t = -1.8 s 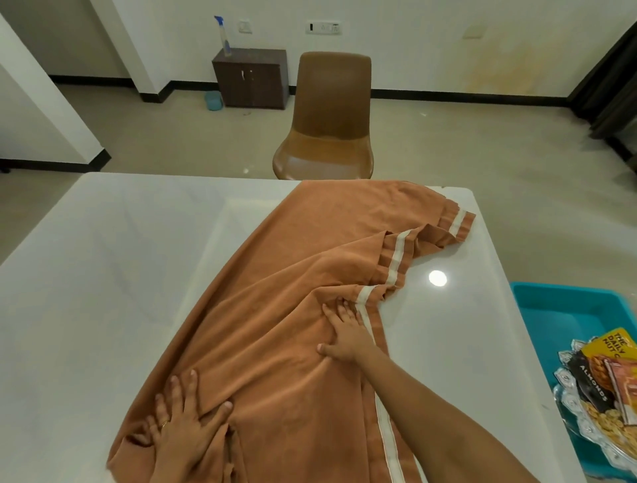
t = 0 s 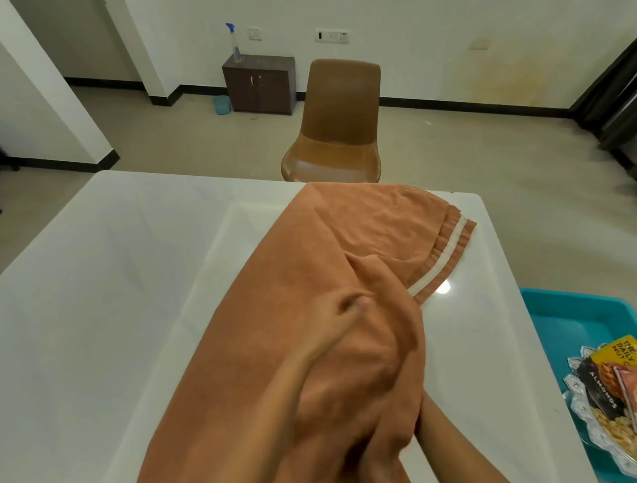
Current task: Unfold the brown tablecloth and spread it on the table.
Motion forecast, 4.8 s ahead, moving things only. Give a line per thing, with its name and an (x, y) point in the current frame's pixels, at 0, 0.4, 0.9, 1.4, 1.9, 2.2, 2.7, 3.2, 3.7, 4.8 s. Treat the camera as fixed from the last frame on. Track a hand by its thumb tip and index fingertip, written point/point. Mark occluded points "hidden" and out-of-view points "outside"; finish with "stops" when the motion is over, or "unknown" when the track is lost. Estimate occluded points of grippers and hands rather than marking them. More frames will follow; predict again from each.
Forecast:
brown tablecloth: hidden (324, 341) (389, 350) (394, 350) (385, 356) (409, 361) (412, 357) (383, 362) (401, 361) (371, 359)

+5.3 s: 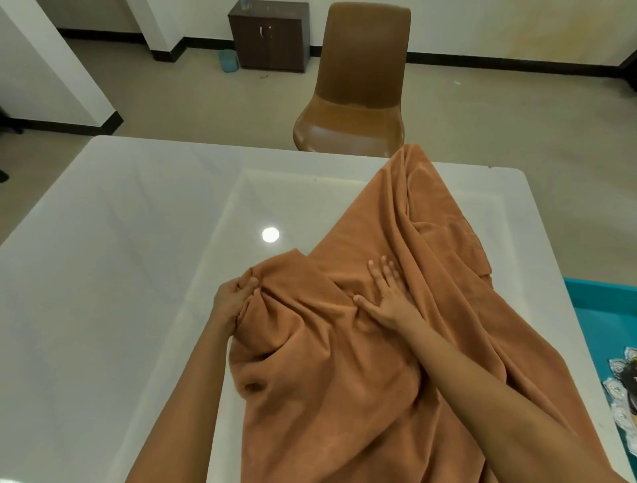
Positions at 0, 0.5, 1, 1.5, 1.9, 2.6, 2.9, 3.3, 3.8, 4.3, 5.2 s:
brown tablecloth: (393, 354) (373, 341) (374, 330) (385, 322) (384, 303) (389, 307) (385, 299) (382, 296) (371, 304) (368, 322) (327, 327)
left hand: (254, 271)/(257, 273) (240, 243)/(247, 272) (273, 232)/(286, 261) (344, 248)/(343, 254) (323, 228)/(315, 226) (344, 246)/(324, 232) (298, 192)/(299, 177) (368, 290)/(350, 252) (360, 270)/(350, 239) (304, 305)/(286, 269) (374, 311)/(347, 296)
right hand: (359, 297)/(374, 260) (407, 278)/(432, 258) (397, 254)/(431, 231) (410, 219)/(419, 226) (454, 231)/(447, 218) (424, 262)/(441, 239) (439, 231)/(456, 219) (428, 298)/(451, 278) (434, 291)/(446, 268) (490, 337)/(532, 322) (484, 347)/(518, 341)

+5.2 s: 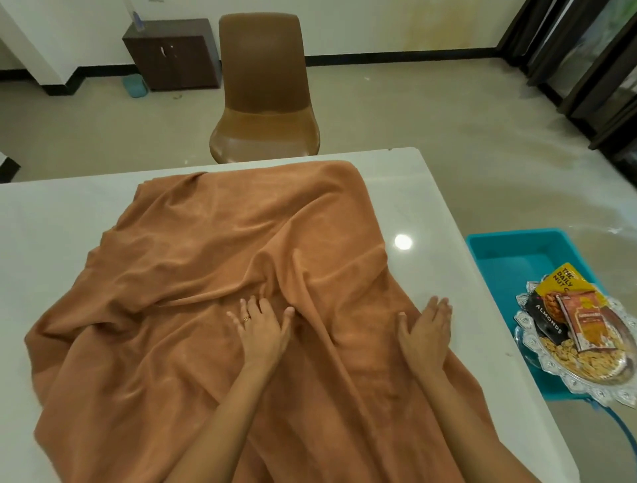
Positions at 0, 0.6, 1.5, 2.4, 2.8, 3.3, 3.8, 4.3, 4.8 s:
brown tablecloth: (254, 334) (231, 325) (279, 319) (300, 295) (306, 269) (313, 265) (322, 272) (343, 303) (357, 341)
left hand: (295, 306)/(271, 298) (323, 327)/(311, 298) (328, 300)/(314, 293) (313, 284)/(285, 259) (326, 244)/(297, 226) (327, 256)/(303, 235) (307, 265)/(289, 247) (212, 334)/(191, 335) (216, 391)/(191, 394)
right hand: (402, 314)/(430, 300) (356, 315)/(366, 303) (416, 282)/(437, 265) (405, 265)/(423, 244) (397, 210)/(411, 193) (386, 218)/(405, 201) (393, 241)/(406, 221) (388, 325)/(397, 293) (321, 404)/(332, 358)

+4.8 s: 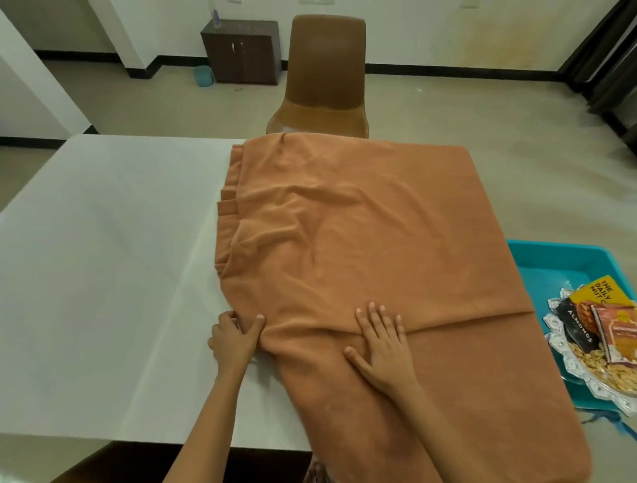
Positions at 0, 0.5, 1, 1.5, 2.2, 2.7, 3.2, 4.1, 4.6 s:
brown tablecloth: (388, 299) (394, 305) (378, 306) (370, 301) (348, 295) (318, 298) (306, 298) (268, 295) (230, 295)
left hand: (260, 317)/(238, 318) (298, 322)/(300, 327) (212, 303)/(217, 314) (206, 340)/(205, 334) (80, 351)/(88, 354) (186, 349)/(163, 329) (106, 327)/(71, 321) (132, 337)/(111, 313) (17, 342)/outside
right hand: (349, 347)/(362, 312) (330, 349)/(336, 327) (367, 344)/(375, 314) (309, 346)/(322, 311) (302, 339)/(313, 308) (251, 361)/(279, 323) (304, 350)/(314, 312) (187, 363)/(195, 321) (192, 364)/(200, 321)

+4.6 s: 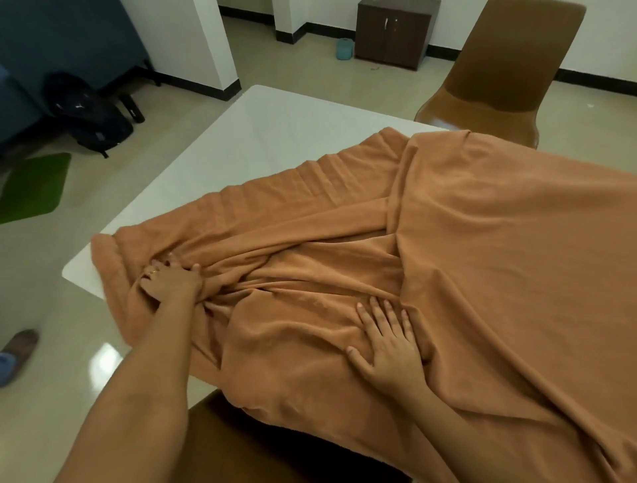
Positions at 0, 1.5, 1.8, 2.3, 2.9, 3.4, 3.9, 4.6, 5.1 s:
brown tablecloth: (398, 289) (349, 270) (329, 262) (304, 255) (290, 246) (290, 241) (297, 235) (291, 220) (279, 211)
left hand: (203, 265)/(173, 253) (248, 249)/(235, 222) (217, 230)/(210, 205) (214, 227)/(217, 190) (220, 189)/(217, 161) (233, 176)/(232, 154) (236, 182)/(246, 166) (229, 148)/(227, 136) (221, 174)/(239, 141)
right hand: (350, 347)/(362, 304) (350, 349)/(362, 309) (356, 359)/(377, 332) (238, 274)/(271, 252) (246, 243)/(270, 244) (234, 247)/(269, 228) (232, 249)/(266, 225) (230, 249)/(258, 224) (202, 190)/(233, 182)

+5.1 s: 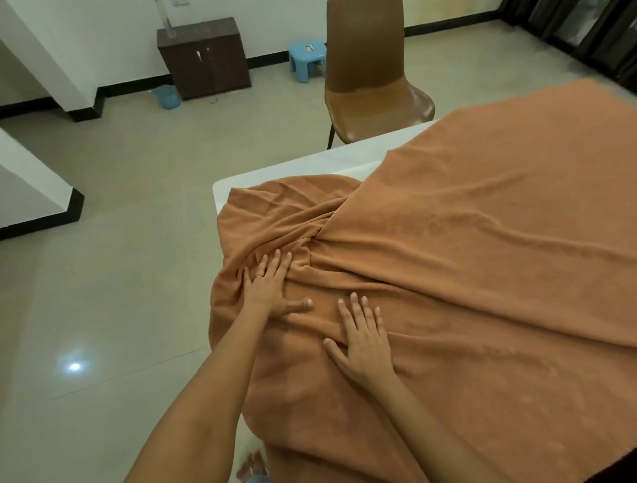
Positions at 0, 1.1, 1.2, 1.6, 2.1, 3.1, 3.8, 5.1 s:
brown tablecloth: (448, 289) (418, 270) (421, 266) (412, 243) (401, 227) (364, 177) (389, 172) (402, 160)
left hand: (312, 303)/(288, 253) (275, 221)/(280, 207) (269, 214)/(270, 199) (242, 194)/(226, 184) (263, 188)/(261, 169) (272, 157)/(284, 147) (298, 162)/(298, 172) (345, 149)/(364, 150)
right hand: (328, 336)/(343, 299) (291, 300)/(320, 273) (292, 300)/(321, 273) (297, 289)/(323, 278) (268, 241)/(301, 231) (274, 183)/(307, 192) (276, 183)/(308, 191) (317, 148)/(336, 154)

